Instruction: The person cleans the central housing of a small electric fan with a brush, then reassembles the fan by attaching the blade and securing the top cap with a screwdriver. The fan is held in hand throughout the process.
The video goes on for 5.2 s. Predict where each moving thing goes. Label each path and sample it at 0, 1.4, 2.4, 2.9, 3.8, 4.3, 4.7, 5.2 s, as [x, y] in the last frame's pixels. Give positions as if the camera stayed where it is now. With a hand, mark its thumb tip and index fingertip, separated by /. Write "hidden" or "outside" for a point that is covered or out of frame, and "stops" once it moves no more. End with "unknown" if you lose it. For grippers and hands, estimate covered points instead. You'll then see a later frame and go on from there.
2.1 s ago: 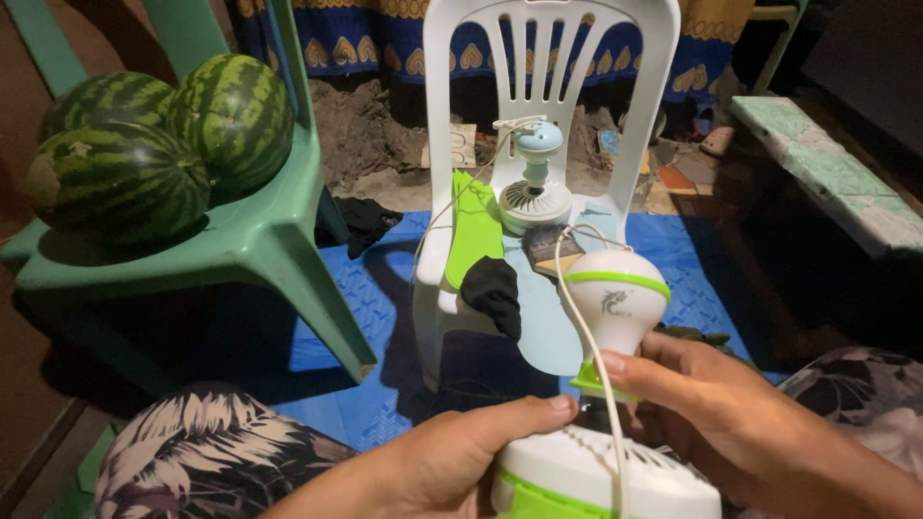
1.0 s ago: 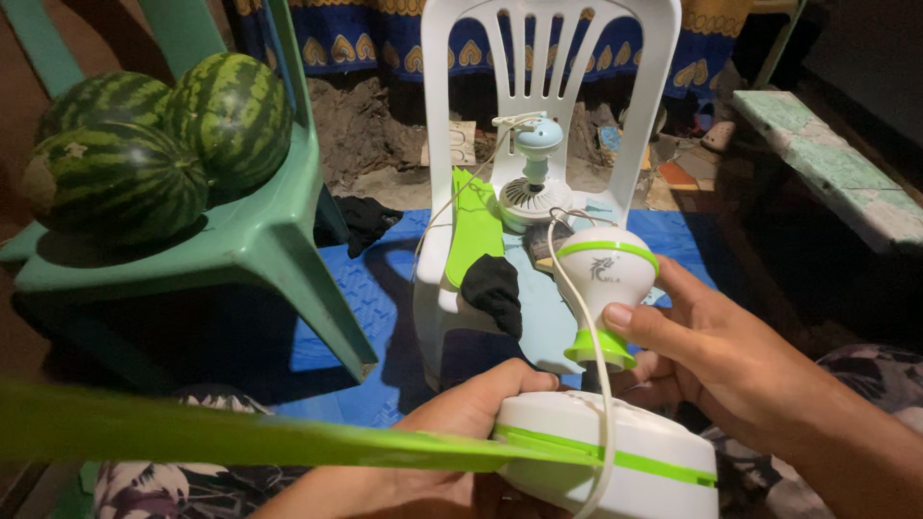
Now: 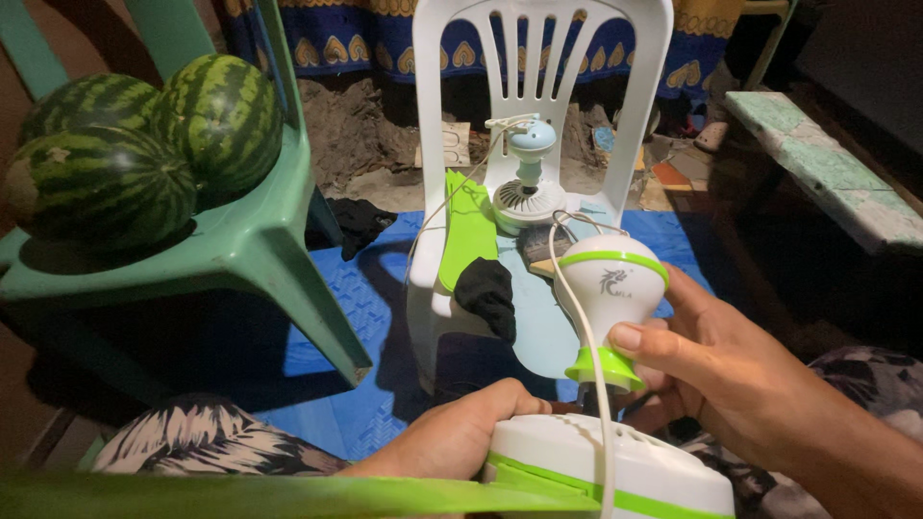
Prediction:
white and green electric fan: [609, 464] [607, 457] [599, 452] [595, 455] [504, 366] [500, 362] [509, 363] [510, 374]
red-handled screwdriver: hidden hidden hidden hidden [610, 285] [619, 276] [604, 286] [564, 301]
left hand: [537, 411]/[575, 437] [541, 405]/[552, 426] [529, 364]/[586, 414] [523, 380]/[576, 415] [391, 329]/[443, 349] [413, 330]/[453, 352] [447, 372]/[462, 335] [453, 373]/[483, 351]
right hand: [623, 325]/[630, 296] [614, 334]/[627, 306] [595, 332]/[579, 292] [585, 334]/[576, 293] [610, 298]/[592, 274] [610, 289]/[598, 269] [620, 300]/[590, 275] [569, 329]/[537, 291]

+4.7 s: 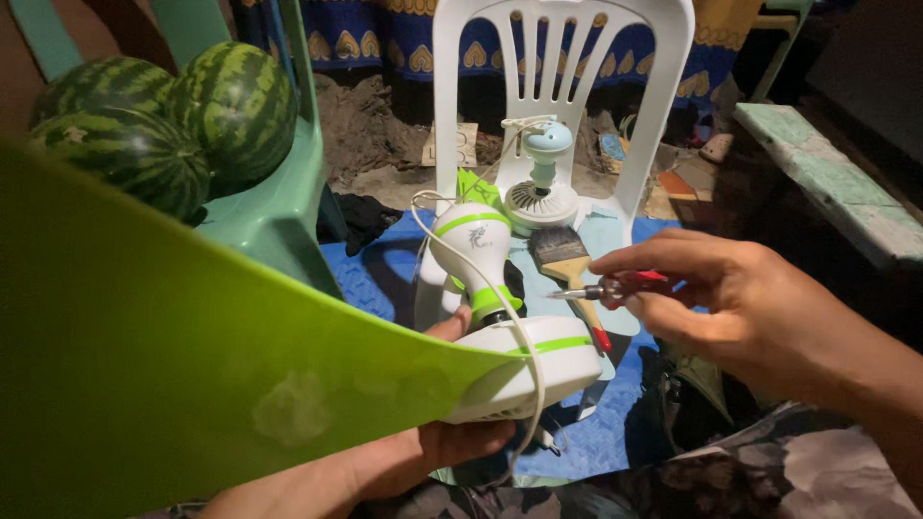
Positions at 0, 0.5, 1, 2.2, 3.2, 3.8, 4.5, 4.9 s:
white and green electric fan: [525, 360] [522, 371] [513, 308] [557, 274] [584, 298] [588, 319] [540, 344] [546, 342]
red-handled screwdriver: [620, 287] [583, 301] [618, 243] [600, 165] [650, 152] [629, 185] [588, 262] [581, 261]
left hand: [464, 367]/[477, 330] [466, 368]/[495, 347] [453, 262]/[488, 287] [497, 259]/[523, 258] [509, 250]/[523, 250] [503, 251]/[538, 274] [491, 255]/[521, 301] [489, 247]/[525, 279]
right hand: [636, 302]/[605, 276] [587, 328]/[555, 290] [636, 262]/[599, 232] [626, 185]/[613, 146] [680, 175]/[656, 138] [665, 199]/[635, 172] [611, 280]/[585, 244] [607, 284]/[578, 252]

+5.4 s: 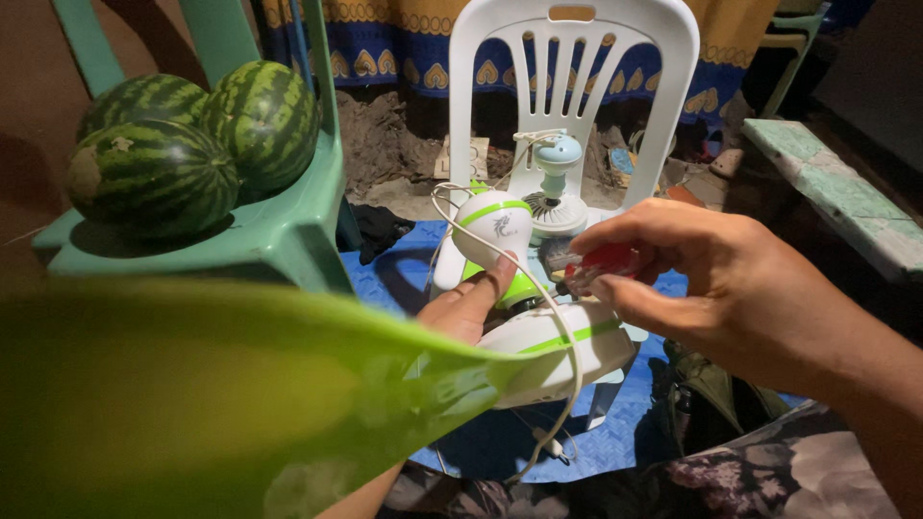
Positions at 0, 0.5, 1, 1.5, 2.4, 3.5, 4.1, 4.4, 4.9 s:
white and green electric fan: [555, 350] [545, 354] [534, 344] [529, 345] [531, 344] [529, 340] [521, 345] [536, 337] [541, 344]
red-handled screwdriver: [586, 270] [574, 277] [565, 283] [557, 282] [534, 286] [549, 283] [553, 270] [555, 263] [568, 269]
left hand: [506, 261]/[532, 295] [508, 260]/[532, 292] [460, 247]/[494, 262] [448, 248]/[482, 254] [485, 270]/[490, 267] [471, 252]/[485, 246] [510, 279]/[536, 279] [503, 262]/[530, 273] [516, 272]/[552, 277]
right hand: [602, 302]/[584, 267] [597, 291]/[591, 294] [555, 275]/[550, 273] [554, 290]/[549, 281] [540, 279]/[544, 277] [562, 285]/[581, 293] [557, 291]/[551, 286] [552, 281]/[545, 274] [570, 350]/[564, 266]

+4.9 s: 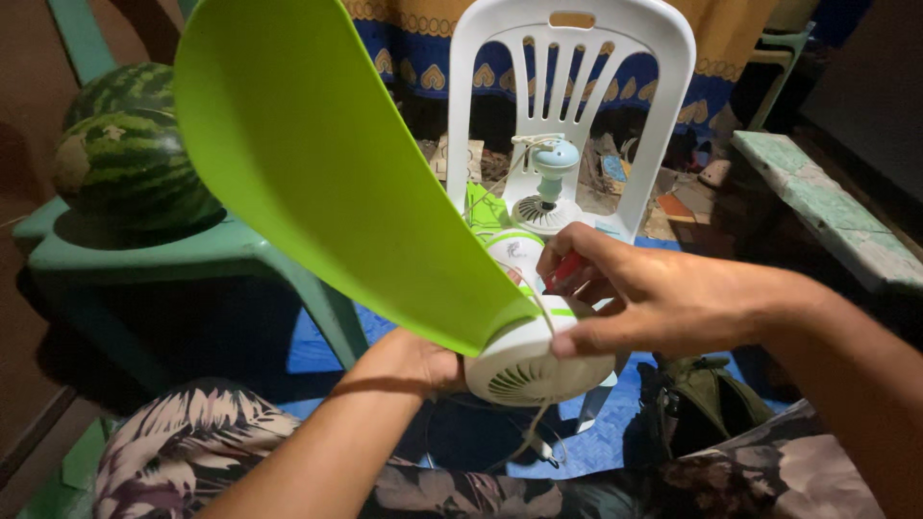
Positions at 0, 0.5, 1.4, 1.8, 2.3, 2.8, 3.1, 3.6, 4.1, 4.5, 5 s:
white and green electric fan: [537, 343] [529, 316] [561, 280] [564, 281] [571, 255] [547, 259] [551, 256] [537, 253] [522, 257] [492, 282] [492, 318]
red-handled screwdriver: [565, 270] [575, 249] [628, 217] [626, 223] [638, 193] [605, 206] [602, 211] [590, 220] [608, 215] [637, 219] [600, 245]
left hand: [513, 271]/[548, 277] [517, 239]/[546, 256] [561, 304]/[506, 187] [562, 310]/[572, 229] [557, 306]/[560, 203] [493, 269]/[462, 245] [496, 253]/[477, 235] [510, 229]/[477, 228] [501, 234]/[469, 226] [474, 253]/[447, 253] [482, 280]/[470, 282]
right hand: [566, 350]/[561, 266] [578, 340]/[570, 257] [597, 298]/[612, 219] [590, 290]/[613, 231] [591, 283]/[626, 192] [556, 287]/[602, 193] [554, 284]/[596, 197] [542, 294]/[586, 203] [575, 272]/[613, 208] [632, 229]/[637, 208] [595, 252]/[591, 237]

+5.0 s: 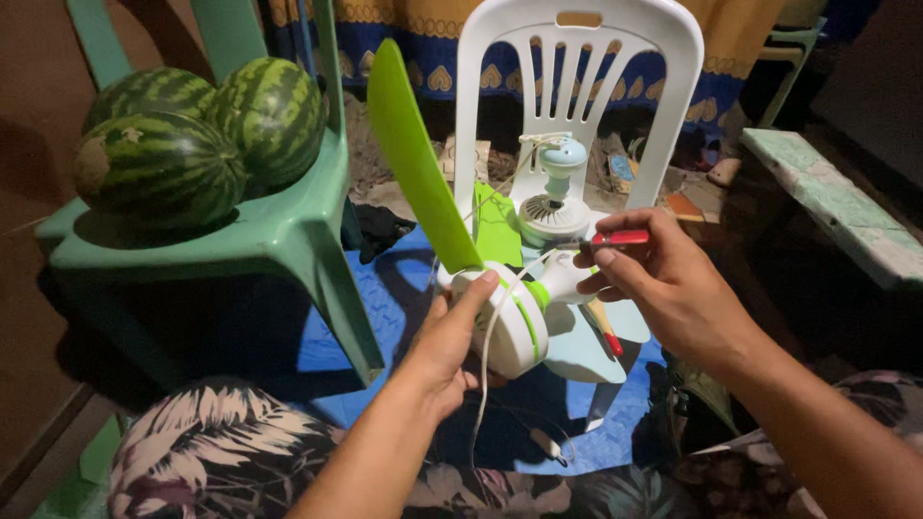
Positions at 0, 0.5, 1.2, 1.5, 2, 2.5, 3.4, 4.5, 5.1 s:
white and green electric fan: [502, 314] [499, 326] [499, 322] [499, 321] [499, 283] [514, 282] [535, 267] [598, 281] [575, 325]
red-handled screwdriver: [610, 241] [580, 276] [556, 282] [557, 286] [567, 270] [579, 278] [599, 291] hidden hidden
left hand: [491, 277]/[479, 279] [484, 285]/[488, 297] [486, 283]/[475, 287] [491, 287]/[467, 286] [518, 280]/[448, 244] [556, 308]/[457, 227] [598, 305]/[492, 230] [592, 208]/[581, 183] [538, 223]/[571, 254]
right hand: [605, 247]/[601, 232] [570, 292]/[571, 278] [545, 306]/[554, 285] [545, 304]/[547, 279] [553, 280]/[571, 268] [567, 240]/[565, 261] [596, 264]/[557, 259] [616, 257]/[560, 250] [597, 298]/[556, 294]

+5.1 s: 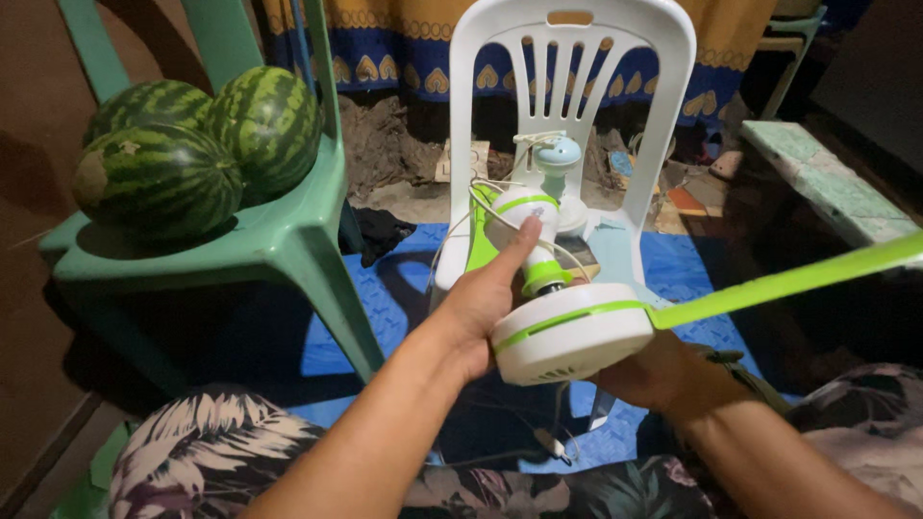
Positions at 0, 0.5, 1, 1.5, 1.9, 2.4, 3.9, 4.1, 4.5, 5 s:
white and green electric fan: [570, 326] [521, 314] [522, 330] [521, 318] [512, 311] [495, 333] [538, 305] stops
red-handled screwdriver: hidden [661, 328] [586, 341] [556, 336] [524, 340] [503, 361] [571, 242] [572, 242] [565, 249] [574, 245]
left hand: [528, 226]/[564, 255] [468, 243]/[507, 267] [487, 255]/[525, 274] [484, 254]/[512, 273] [485, 300]/[458, 249] [475, 381]/[478, 310] [508, 367]/[514, 276] [510, 368]/[515, 276] [511, 366]/[518, 276] [518, 362]/[530, 273]
right hand: [591, 298]/[551, 296] [675, 316]/[664, 336] [587, 346]/[576, 348] [534, 357]/[529, 341] [521, 346]/[516, 331] [513, 370]/[507, 355] [555, 252]/[567, 249] [554, 251]/[568, 250] [554, 242]/[564, 244] [566, 266]/[565, 243]

